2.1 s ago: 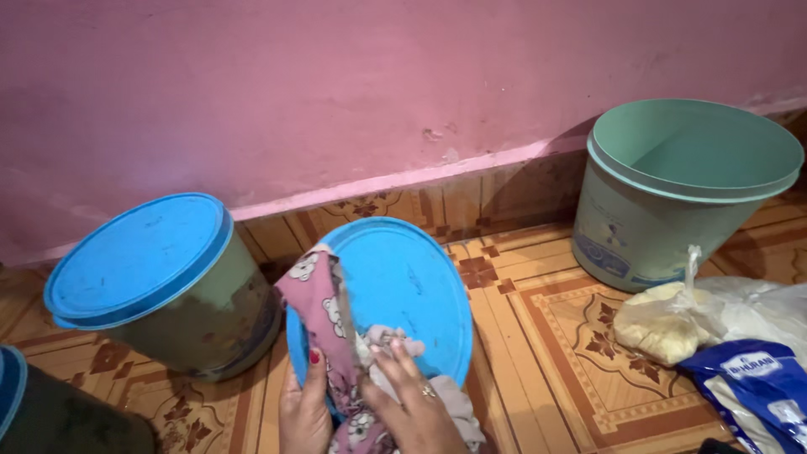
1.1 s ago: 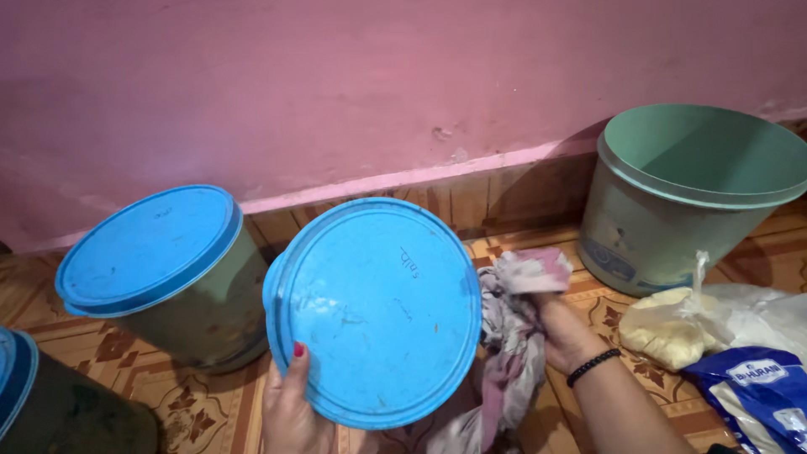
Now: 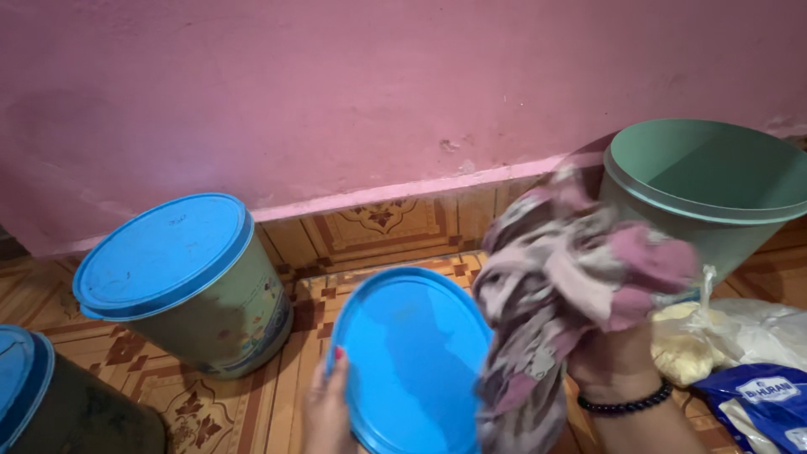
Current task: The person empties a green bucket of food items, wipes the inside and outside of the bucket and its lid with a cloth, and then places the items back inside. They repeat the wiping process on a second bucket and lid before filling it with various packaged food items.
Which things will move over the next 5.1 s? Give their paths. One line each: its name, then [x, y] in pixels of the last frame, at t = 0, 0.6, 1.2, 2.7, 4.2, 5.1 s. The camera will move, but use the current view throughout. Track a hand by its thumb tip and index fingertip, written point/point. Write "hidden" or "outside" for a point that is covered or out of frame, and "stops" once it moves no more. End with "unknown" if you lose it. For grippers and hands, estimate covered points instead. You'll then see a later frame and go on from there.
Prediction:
round blue bucket lid: [414, 368] [441, 371] [463, 382] [400, 387] [419, 410] [422, 349]
pink and grey patterned cloth: [561, 284] [390, 375] [444, 344] [432, 346] [446, 348] [511, 312]
left hand: [341, 354]/[347, 345] [364, 361]/[381, 352] [402, 359]/[404, 352] [390, 385]/[389, 350] [397, 399]/[403, 364] [362, 393]/[371, 363]
right hand: [576, 266]/[560, 242] [413, 417]/[408, 353] [461, 353]/[445, 309] [451, 361]/[424, 322] [471, 326]/[463, 314] [508, 307]/[513, 292]

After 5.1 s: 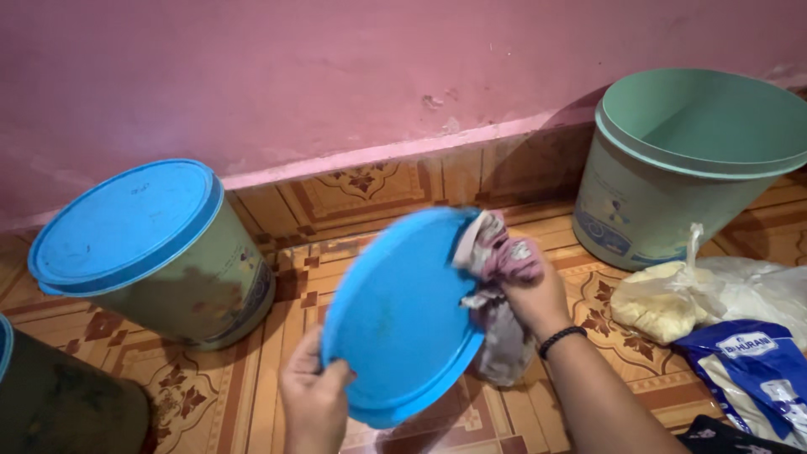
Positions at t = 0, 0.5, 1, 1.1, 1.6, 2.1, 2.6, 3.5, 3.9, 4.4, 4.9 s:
round blue bucket lid: [406, 315] [429, 337] [384, 315] [392, 324] [411, 326] [400, 331] [408, 335] [400, 329] [391, 328] [412, 344] [453, 357]
pink and grey patterned cloth: [498, 275] [464, 264] [381, 360] [400, 323] [375, 323] [375, 343] [385, 343] [380, 339] [376, 342] [399, 362] [396, 326]
left hand: [345, 362]/[354, 332] [347, 324]/[364, 318] [301, 326]/[318, 320] [308, 327]/[330, 322] [335, 336]/[340, 324] [329, 344]/[334, 330] [336, 341]/[342, 332] [332, 337]/[337, 327] [325, 335]/[330, 325] [345, 353]/[352, 339] [363, 343]/[383, 332]
right hand: [495, 271]/[500, 254] [448, 307]/[439, 260] [424, 394]/[415, 389] [442, 356]/[435, 345] [402, 420]/[390, 352] [387, 394]/[378, 345] [395, 387]/[391, 348] [600, 320]/[605, 307] [754, 425]/[761, 423] [574, 368]/[592, 370] [423, 371]/[382, 327]

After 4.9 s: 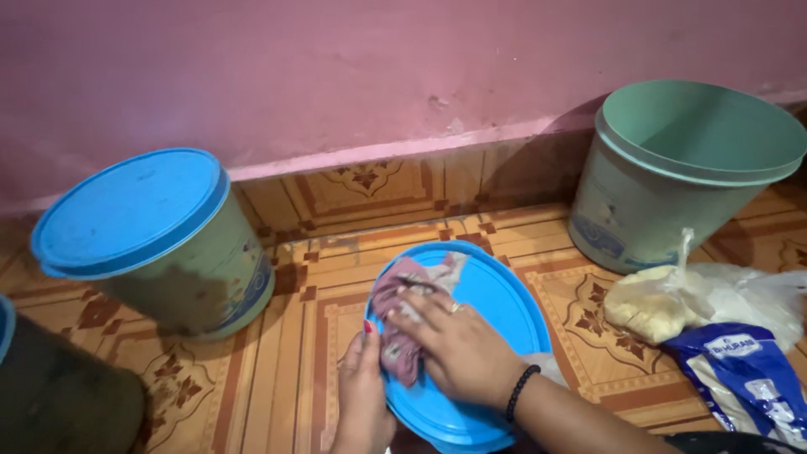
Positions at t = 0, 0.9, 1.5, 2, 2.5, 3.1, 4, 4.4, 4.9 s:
round blue bucket lid: [458, 346] [452, 339] [421, 312] [450, 341] [390, 299] [450, 256] [695, 129] stops
pink and grey patterned cloth: [409, 309] [597, 203] [408, 326] [471, 261] [498, 342] [550, 371] stops
green plastic bucket: [184, 270] [184, 270] [184, 270] [184, 270] [184, 270] [184, 270] [184, 270] [184, 270] [197, 259]
round blue bucket lid: [130, 212] [130, 212] [130, 212] [130, 212] [130, 212] [130, 212] [130, 212] [130, 212] [125, 196]
left hand: [370, 329]/[389, 319] [376, 333]/[386, 328] [334, 318]/[353, 320] [400, 317]/[406, 314] [318, 311]/[341, 319] [337, 300]/[376, 307] [346, 311]/[389, 320] [334, 291]/[333, 292] [165, 241]/[148, 227]
right hand: [429, 356]/[391, 312] [639, 180]/[613, 157] [423, 402]/[385, 368] [475, 304]/[457, 263] [503, 355]/[519, 327] [540, 251]/[542, 274] [706, 179]/[722, 157] [574, 222]/[574, 202] [475, 281]/[463, 272]

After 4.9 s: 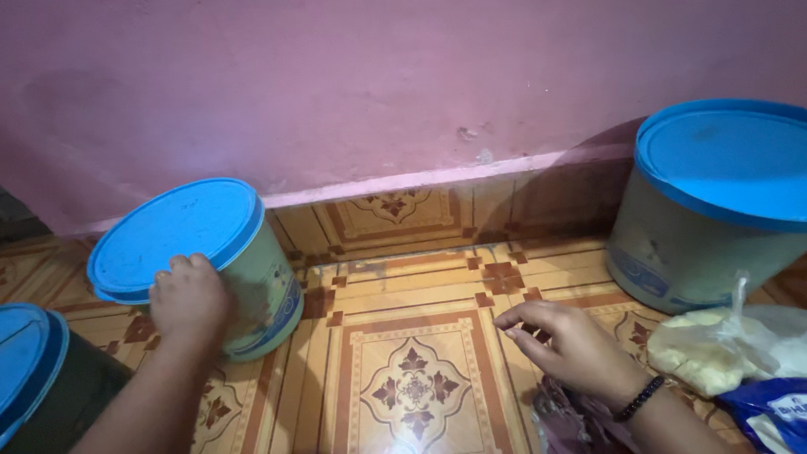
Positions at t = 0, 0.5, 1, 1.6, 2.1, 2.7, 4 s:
green plastic bucket: [237, 295] [240, 315] [361, 387] [466, 419] [452, 427] [466, 430] [472, 423]
round blue bucket lid: [175, 237] [189, 260] [305, 316] [428, 330] [421, 329] [434, 327] [436, 308]
left hand: [209, 279]/[195, 265] [239, 286]/[238, 278] [371, 359]/[367, 335] [460, 383]/[427, 338] [318, 338]/[330, 352] [324, 328]/[341, 327] [278, 326]/[329, 300]
right hand: [513, 330]/[501, 320] [512, 333]/[500, 322] [520, 323]/[512, 309] [519, 308]/[516, 286] [513, 287]/[499, 266] [533, 303]/[519, 266] [547, 273]/[520, 242]

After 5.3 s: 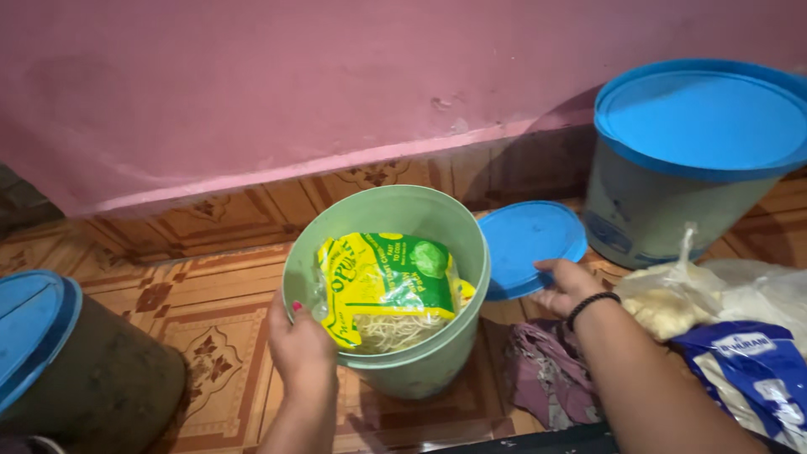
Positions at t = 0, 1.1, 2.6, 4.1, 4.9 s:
round blue bucket lid: [527, 247] [524, 263] stops
green and yellow noodle bag: [388, 288] [399, 259] [663, 206] [799, 332] [769, 315]
left hand: [301, 301]/[291, 283] [303, 293]/[284, 267] [302, 283]/[285, 267] [310, 292]/[304, 269] [306, 294]/[288, 271]
right hand: [539, 262]/[539, 257] [340, 310]/[329, 278] [707, 122]/[732, 119] [741, 286]/[750, 250] [678, 319]/[695, 323]

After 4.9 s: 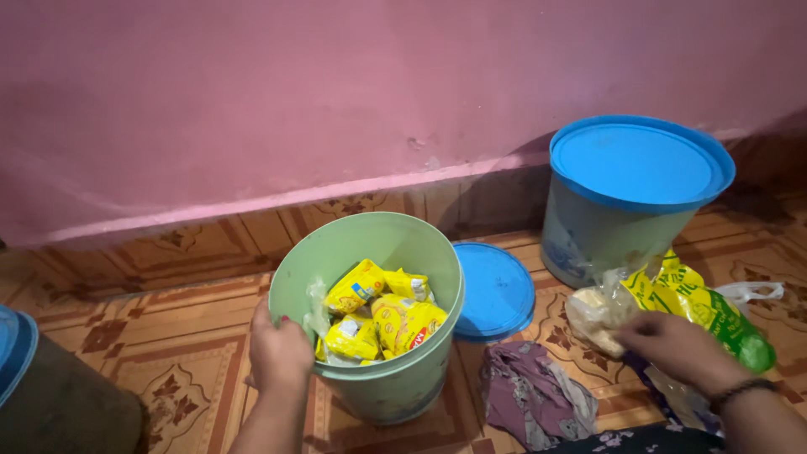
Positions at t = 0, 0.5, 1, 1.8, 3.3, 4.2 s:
green plastic bucket: [373, 318] [373, 315] [369, 315] [381, 320] [356, 326] [355, 328]
yellow food packet with red label: [407, 324] [407, 324] [407, 324] [387, 329] [461, 194] [612, 366]
left hand: [287, 317]/[268, 295] [287, 313]/[261, 292] [283, 310]/[262, 288] [302, 321]/[264, 272] [328, 352]/[316, 361] [322, 333]/[314, 338]

